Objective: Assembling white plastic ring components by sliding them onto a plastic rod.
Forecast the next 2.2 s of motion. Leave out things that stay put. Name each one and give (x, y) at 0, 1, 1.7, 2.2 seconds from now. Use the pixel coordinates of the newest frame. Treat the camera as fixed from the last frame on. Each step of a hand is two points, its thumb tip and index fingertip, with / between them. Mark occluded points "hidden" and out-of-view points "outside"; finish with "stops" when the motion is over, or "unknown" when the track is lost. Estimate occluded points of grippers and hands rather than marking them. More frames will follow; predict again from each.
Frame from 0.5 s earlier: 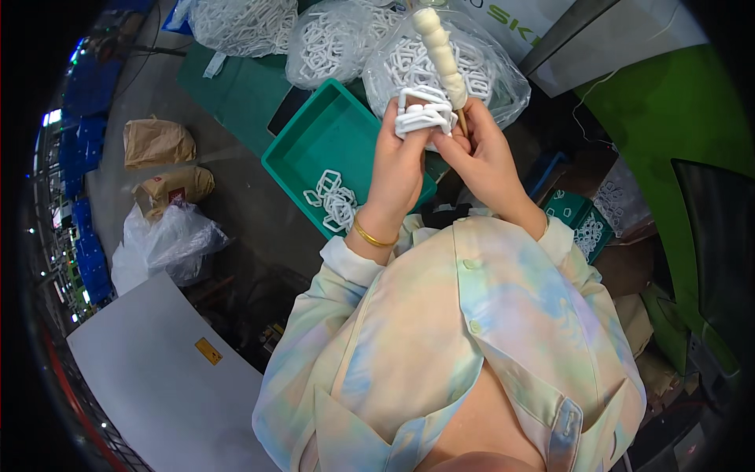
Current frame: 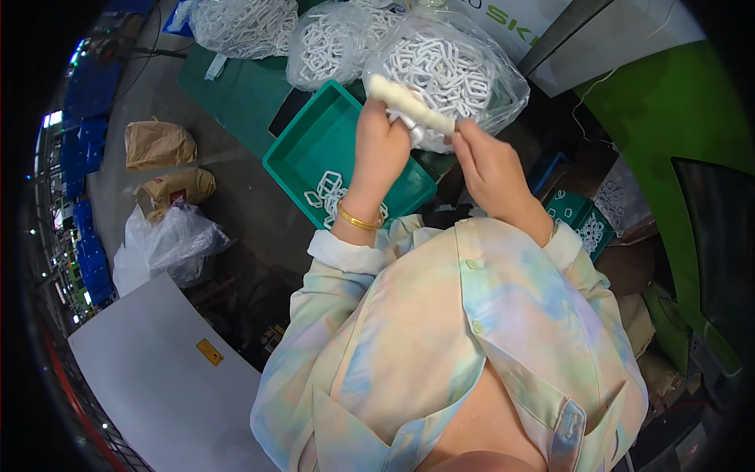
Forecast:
cream-wrapped rod with wooden handle: (412, 105) (421, 63) (424, 88) (400, 138)
bunch of white plastic rings: (413, 127) (411, 117) (410, 116) (407, 93)
left hand: (401, 112)/(406, 92) (414, 106)/(426, 88) (405, 100)/(415, 75) (393, 92)/(412, 69)
right hand: (451, 144)/(456, 138) (435, 127)/(455, 110) (457, 130)/(463, 128) (447, 167)/(452, 167)

